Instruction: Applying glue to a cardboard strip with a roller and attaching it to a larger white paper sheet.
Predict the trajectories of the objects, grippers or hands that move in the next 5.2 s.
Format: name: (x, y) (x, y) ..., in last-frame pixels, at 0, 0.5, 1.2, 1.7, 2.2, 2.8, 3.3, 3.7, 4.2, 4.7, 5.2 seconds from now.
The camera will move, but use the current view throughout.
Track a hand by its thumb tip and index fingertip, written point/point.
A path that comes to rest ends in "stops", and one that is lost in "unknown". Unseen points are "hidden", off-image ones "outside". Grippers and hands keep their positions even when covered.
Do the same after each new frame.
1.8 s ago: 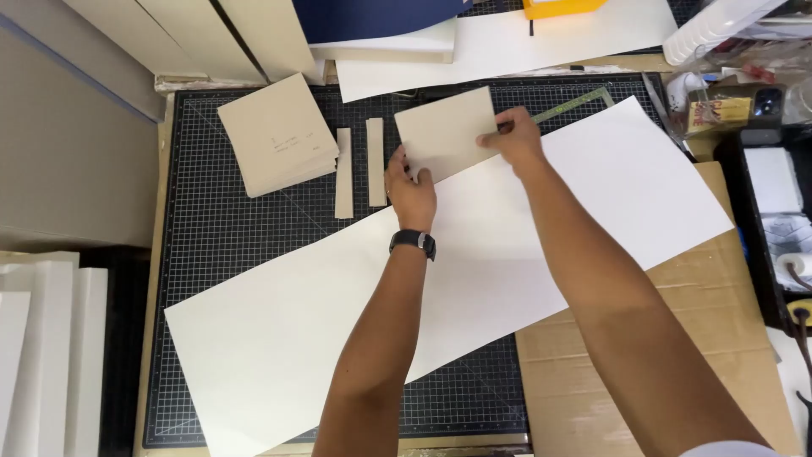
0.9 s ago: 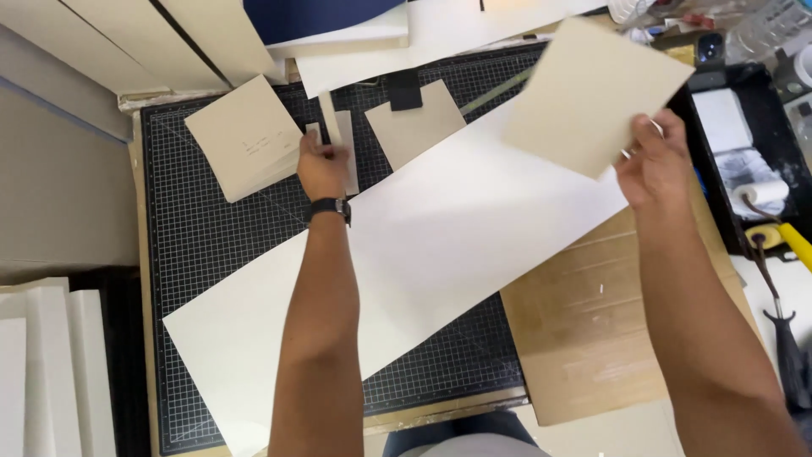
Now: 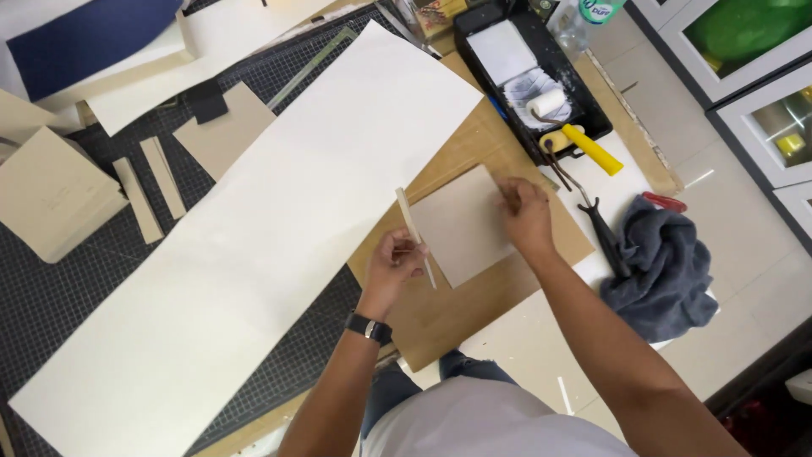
narrow cardboard strip: (416, 239) (510, 222) (530, 197) (543, 195) (546, 194) (553, 196) (555, 196) (560, 194) (628, 183) stops
narrow cardboard strip: (416, 239) (516, 223) (527, 204) (543, 200) (551, 200) (558, 204) (568, 204) (578, 202) (624, 189) stops
left hand: (427, 246)/(413, 233) (513, 228)/(490, 218) (519, 245)/(512, 206) (519, 247)/(511, 208) (521, 245)/(512, 209) (521, 245)/(510, 208) (520, 245)/(511, 208) (521, 245)/(508, 205) (508, 199)/(507, 171) (483, 168)/(493, 150) (483, 169)/(494, 152)
right hand: (502, 202)/(509, 182) (510, 246)/(503, 231) (524, 218)/(524, 200) (536, 206)/(535, 196) (531, 202)/(530, 195) (530, 203)/(530, 193) (530, 200)/(528, 190) (530, 205)/(529, 195) (596, 138)/(604, 115) (587, 146)/(593, 126) (578, 151)/(581, 127)

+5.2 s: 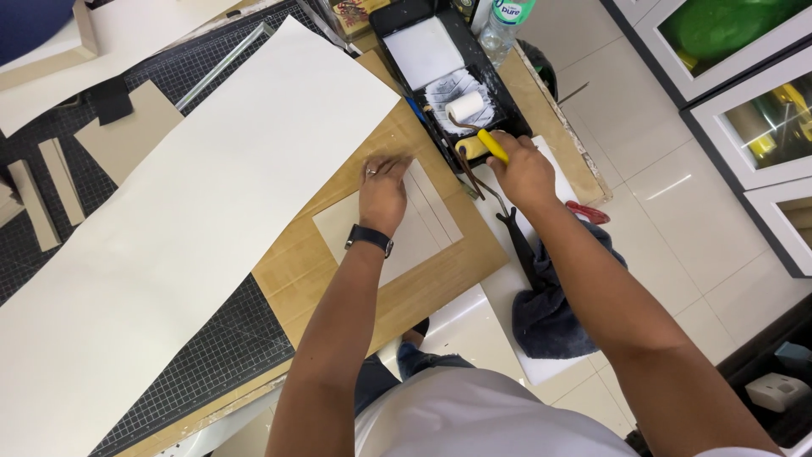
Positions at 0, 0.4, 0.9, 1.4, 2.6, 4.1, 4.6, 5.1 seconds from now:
yellow-handled glue roller: (483, 135) (497, 114) (454, 78) (485, 101) (488, 88) (422, 194) (438, 211) (419, 188)
left hand: (398, 176)/(410, 158) (459, 171)/(471, 155) (476, 187)/(480, 178) (476, 189)/(480, 178) (476, 186)/(479, 175) (461, 281)/(449, 242) stops
right hand: (492, 160)/(495, 134) (503, 127)/(506, 114) (464, 89)/(460, 75) (495, 101)/(491, 98) (495, 88)/(497, 84) (433, 213)/(428, 200) (452, 224)/(444, 216) (429, 204)/(429, 199)

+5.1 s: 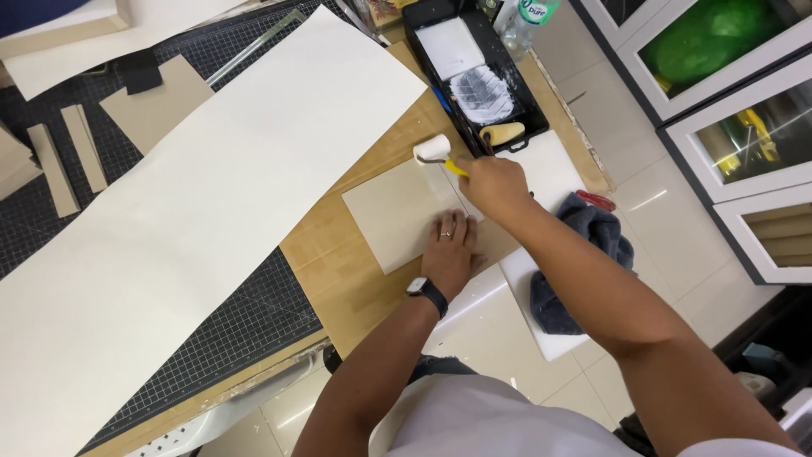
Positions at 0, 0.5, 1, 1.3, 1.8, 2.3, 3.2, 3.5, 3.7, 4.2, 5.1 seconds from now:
yellow-handled glue roller: (450, 165) (471, 191) (490, 222) (491, 225) (491, 222) (457, 172) (468, 249) (429, 194) (463, 249) (452, 230) (412, 221)
left hand: (484, 257)/(472, 220) (483, 258)/(471, 221) (448, 242)/(447, 222) (448, 239)/(445, 222) (448, 239)/(445, 222) (449, 238)/(446, 222) (404, 258)/(395, 238) (404, 265)/(397, 238) (404, 264)/(396, 238) (402, 264)/(397, 239) (399, 270)/(385, 252)
right hand: (464, 178)/(462, 175) (483, 199)/(485, 194) (506, 239)/(500, 228) (508, 239)/(502, 229) (511, 236)/(499, 225) (471, 187)/(464, 176) (486, 267)/(476, 251) (442, 212)/(435, 196) (479, 269)/(473, 253) (467, 244)/(463, 232) (426, 237)/(421, 222)

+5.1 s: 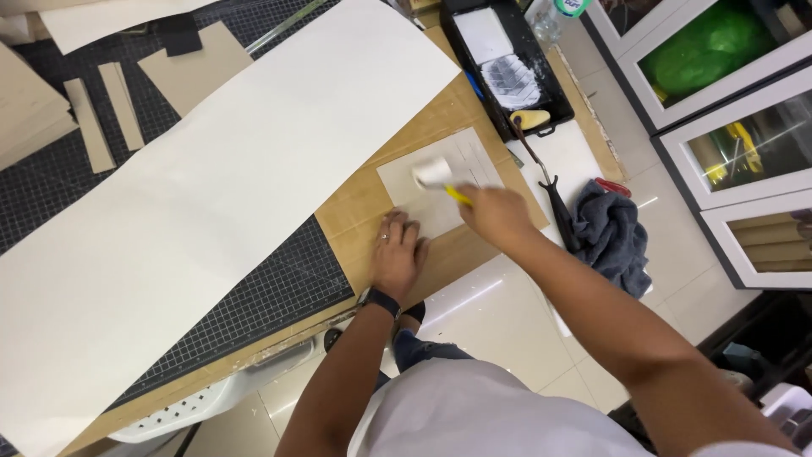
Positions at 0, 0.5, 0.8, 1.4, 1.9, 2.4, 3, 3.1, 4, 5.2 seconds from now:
yellow-handled glue roller: (450, 190) (429, 177) (426, 193) (432, 228) (423, 214) (405, 185) (447, 251) (464, 260) (511, 192) (525, 167)
left hand: (429, 241)/(417, 223) (422, 242)/(415, 228) (420, 244)/(415, 234) (416, 244)/(411, 239) (392, 246)/(395, 239) stops
right hand: (464, 207)/(458, 193) (441, 196)/(437, 183) (438, 209)/(435, 199) (447, 244)/(441, 234) (435, 228)/(433, 221) (416, 202)/(412, 190) (463, 272)/(457, 255) (483, 274)/(474, 261) (540, 189)/(515, 187) (551, 165)/(532, 156)

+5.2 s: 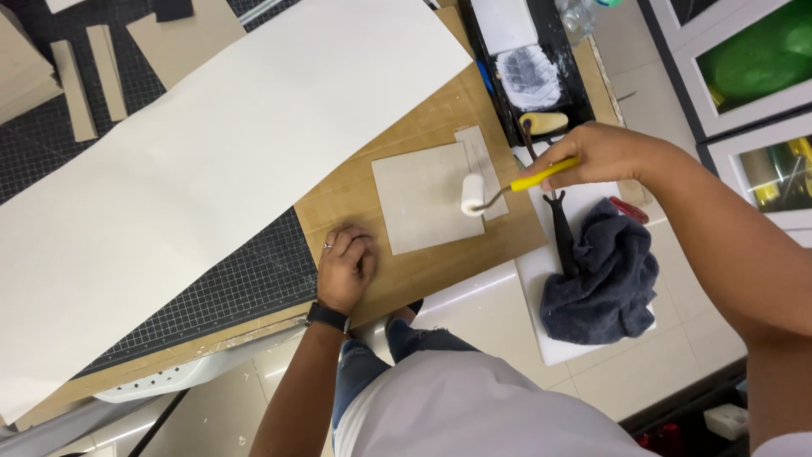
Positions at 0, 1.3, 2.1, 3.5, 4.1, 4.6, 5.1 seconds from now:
square cardboard panel: (428, 199) (428, 199) (436, 202) (430, 219) (418, 211) stops
yellow-handled glue roller: (514, 185) (409, 164) (532, 191) (518, 212) (519, 222) (566, 254) (466, 210)
left hand: (365, 249)/(372, 243) (364, 247)/(371, 243) (424, 155)/(427, 129) (467, 260)/(452, 181) (470, 185)/(474, 175) (414, 176)/(424, 163) (336, 239)/(344, 223)
right hand: (543, 187)/(525, 173) (428, 170)/(420, 159) (547, 220)/(543, 197) (528, 236)/(529, 214) (530, 251)/(528, 231) (582, 279)/(583, 258) (478, 233)/(469, 211)

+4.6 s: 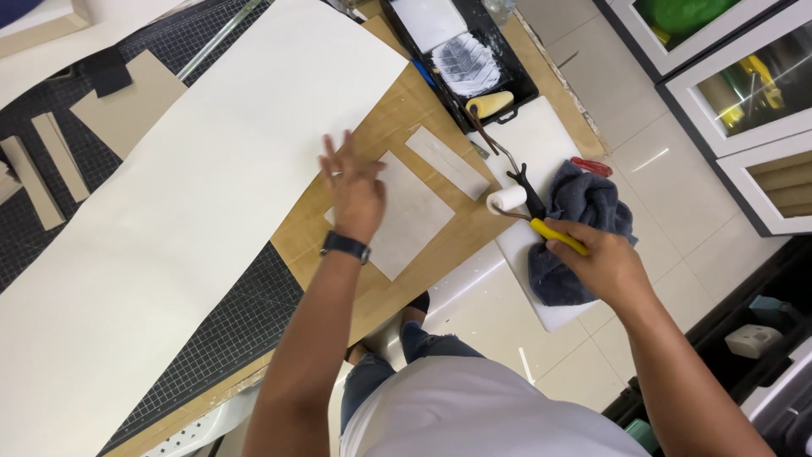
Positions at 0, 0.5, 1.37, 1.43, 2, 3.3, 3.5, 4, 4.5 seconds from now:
narrow cardboard strip: (453, 160) (453, 160) (453, 160) (453, 160) (461, 165) (459, 154) (454, 166) (367, 199) (105, 397)
yellow-handled glue roller: (534, 223) (433, 205) (527, 81) (517, 86) (509, 99) (509, 99) (509, 99) (509, 99) hidden
left hand: (377, 185)/(383, 170) (318, 262)/(321, 246) (331, 264)/(320, 259) (334, 257)/(323, 249) (415, 144)/(414, 105) (422, 148)/(422, 104) (409, 169)/(418, 139) (360, 245)/(348, 228) (173, 423)/(171, 402)
right hand: (552, 244)/(549, 224) (448, 224)/(435, 205) (532, 108)/(535, 86) (525, 107)/(527, 87) (483, 205)/(492, 196) (489, 196)/(498, 183) (492, 204)/(500, 187) (414, 223)/(420, 192) (156, 395)/(151, 366)

